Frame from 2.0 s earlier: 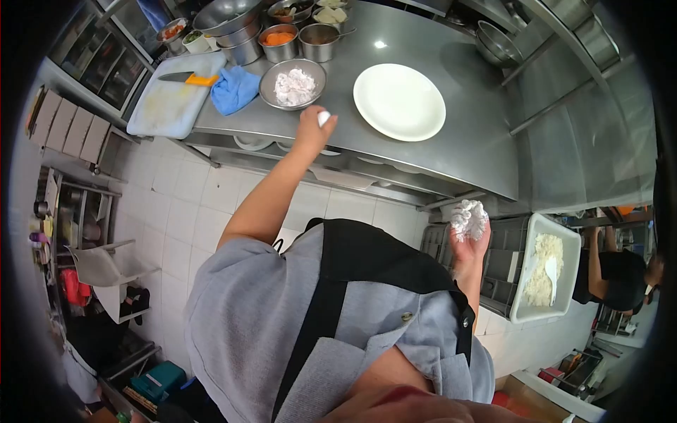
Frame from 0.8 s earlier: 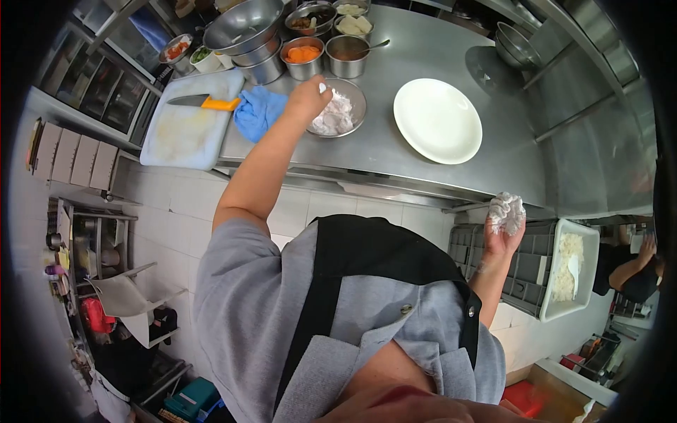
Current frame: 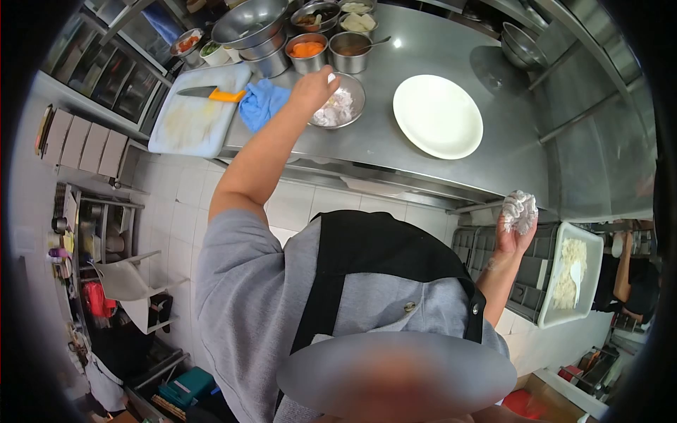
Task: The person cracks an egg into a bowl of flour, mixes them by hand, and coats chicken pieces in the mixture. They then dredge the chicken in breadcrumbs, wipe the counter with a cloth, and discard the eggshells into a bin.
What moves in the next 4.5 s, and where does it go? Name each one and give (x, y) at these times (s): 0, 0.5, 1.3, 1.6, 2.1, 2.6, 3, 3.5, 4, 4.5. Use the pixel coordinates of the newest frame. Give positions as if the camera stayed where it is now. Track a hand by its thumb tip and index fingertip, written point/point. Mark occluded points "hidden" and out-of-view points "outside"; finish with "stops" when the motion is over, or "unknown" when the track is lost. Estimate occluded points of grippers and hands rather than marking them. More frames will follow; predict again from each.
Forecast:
white egg (shell): (331, 78) (333, 72) (318, 42) (304, 34) (253, 24) (255, 30) stops
blue cloth: (261, 104) (261, 104) (261, 104) (261, 104) (261, 104) (254, 116) (312, 152) (380, 202) (238, 127) (236, 126)
left hand: (339, 80)/(328, 75) (341, 76)/(329, 72) (315, 27)/(317, 39) (291, 9)/(298, 23) (255, 8)/outside (277, 119)/(273, 101) (338, 173)/(343, 156) (383, 217)/(399, 211) (253, 117)/(250, 113) (302, 109)/(301, 93)
right hand: (533, 202)/(530, 200) (531, 196)/(528, 196) (484, 165)/(479, 161) (449, 143)/(439, 138) (427, 132)/(415, 126) (435, 141)/(423, 132) (468, 194)/(460, 185) (493, 218)/(487, 212) (371, 111)/(369, 98) (325, 107)/(321, 86)

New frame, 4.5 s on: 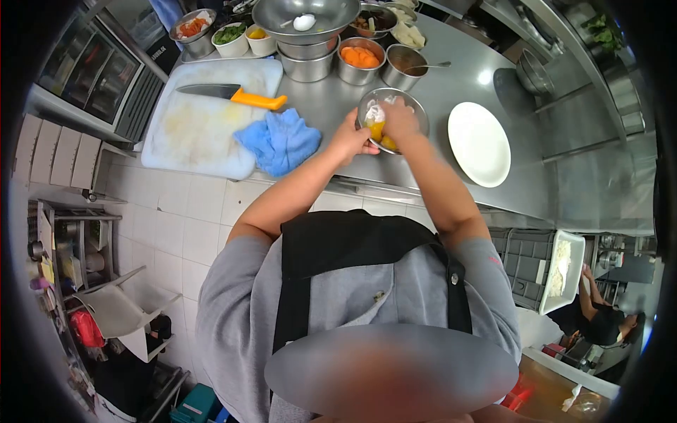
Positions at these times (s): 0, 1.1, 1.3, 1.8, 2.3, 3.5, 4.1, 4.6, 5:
small steel mixing bowl: (392, 121) (383, 129) stops
left hand: (371, 133)/(362, 110) (362, 141)/(357, 114) (365, 139)/(357, 112) (359, 142)/(348, 116) (360, 142)/(349, 118) (361, 146)/(344, 123) (360, 145)/(347, 121) stops
right hand: (389, 130)/(383, 105) (373, 142)/(373, 120) (376, 131)/(376, 113) (378, 129)/(377, 103) (383, 128)/(370, 107) (384, 131)/(376, 108) (373, 138)/(373, 114) (375, 130)/(378, 110) (387, 129)/(381, 110)

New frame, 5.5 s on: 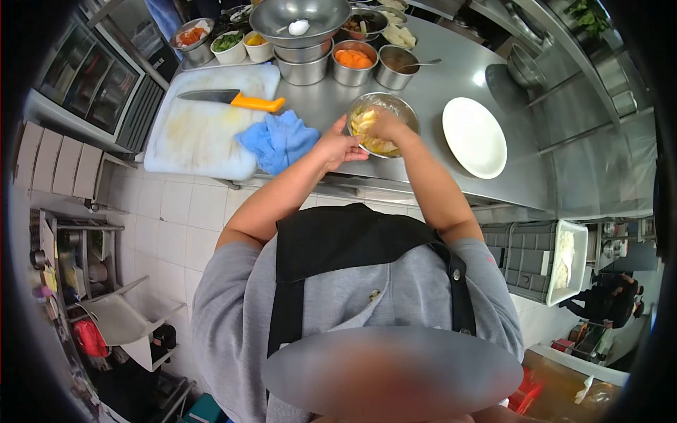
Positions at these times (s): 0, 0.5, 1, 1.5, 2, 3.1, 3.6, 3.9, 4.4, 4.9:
white egg (shell): (298, 27) (298, 27) (298, 27) (298, 27) (302, 26) (187, 109) (182, 127) (180, 132) (177, 141) (177, 141)
small steel mixing bowl: (383, 125) (370, 115) (353, 106) stops
large steel bowl stacked on a steel container: (299, 17) (299, 17) (299, 17) (302, 14) (307, 13) (181, 88) (177, 106) (175, 113) stops
left hand: (362, 139)/(352, 117) (348, 130)/(337, 109) (295, 72)/(269, 71) (280, 37)/(282, 39) (281, 41)/(278, 33) (175, 132)/(169, 123) (172, 144)/(168, 143) (209, 67)/(200, 57) (321, 59)/(324, 51) (285, 29)/(287, 27)
right hand: (370, 135)/(370, 112) (353, 126)/(355, 103) (350, 106)/(346, 96) (352, 118)/(349, 105) (350, 118)/(351, 103) (349, 124)/(352, 93) (349, 124)/(347, 95) stops

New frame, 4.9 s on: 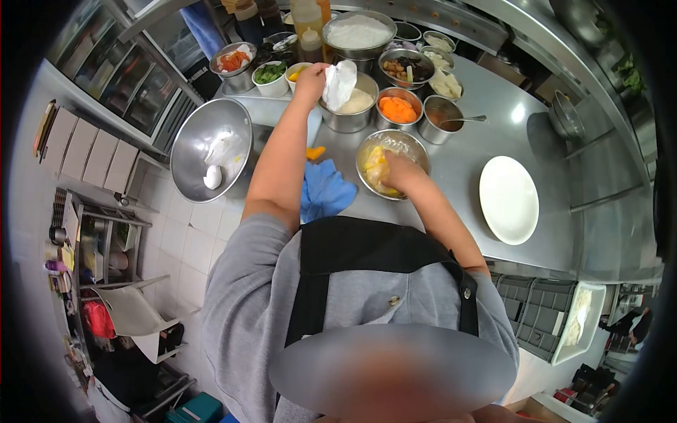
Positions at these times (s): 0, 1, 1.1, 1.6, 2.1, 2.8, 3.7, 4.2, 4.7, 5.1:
small steel mixing bowl: (392, 164) (392, 164) (392, 164) (392, 164) (392, 167) (379, 161) (360, 152) stops
white paper cover: (340, 84) (286, 114) (285, 116) (287, 128) stops
left hand: (329, 71)/(331, 68) (274, 122)/(271, 113) (280, 126)/(267, 114) (289, 142)/(281, 137) (366, 177)/(359, 160) (354, 170)/(351, 150) (336, 163)/(332, 146) (332, 159)/(332, 142) stops
right hand: (386, 181)/(388, 153) (385, 183)/(388, 151) (383, 183)/(387, 151) (390, 173)/(386, 147) (388, 184)/(385, 160) (366, 178)/(364, 156) (370, 158)/(364, 149) (363, 106)/(356, 97) (357, 133)/(349, 131) (341, 113)/(333, 101)

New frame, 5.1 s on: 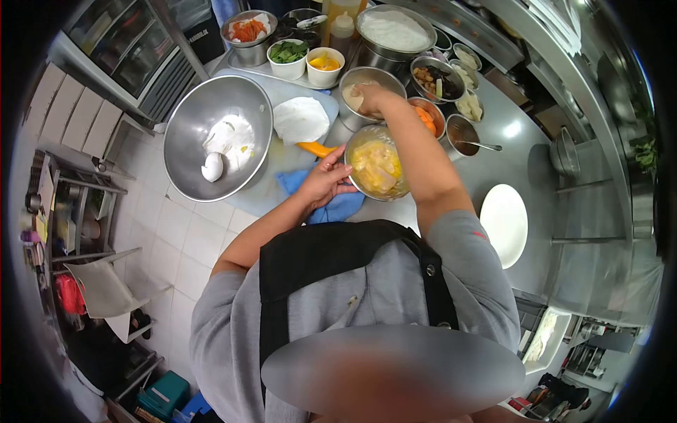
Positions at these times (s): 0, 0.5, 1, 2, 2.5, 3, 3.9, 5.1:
small steel mixing bowl: (381, 162) (382, 162) (385, 163) (388, 167) (389, 170) (386, 172) (383, 172) (379, 176)
right hand: (361, 112)/(354, 97) (373, 93)/(367, 84) (389, 165)/(377, 139) (380, 177)/(379, 147) (375, 181)/(379, 153) (396, 172)/(392, 138) (387, 178)/(382, 155) (372, 187)/(365, 157)

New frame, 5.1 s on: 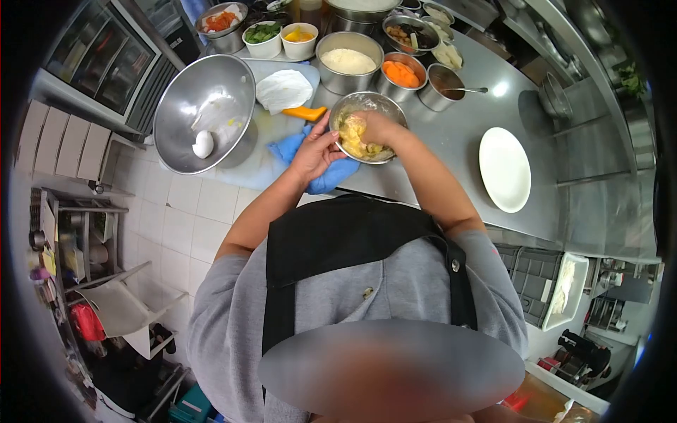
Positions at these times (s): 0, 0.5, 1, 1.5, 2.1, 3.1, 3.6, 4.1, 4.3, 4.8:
battered chicken piece: hidden hidden hidden (387, 89) (373, 33) (338, 59) (350, 57) (349, 48) (337, 57) (338, 59)
right hand: (364, 142)/(352, 114) (379, 112)/(372, 97) (369, 136)/(357, 117) (392, 103)/(383, 83) (383, 34)/(372, 22) (347, 64)/(337, 49) (348, 39)/(344, 31) (341, 44)/(339, 40) (346, 62)/(335, 52) (346, 71)/(334, 61)

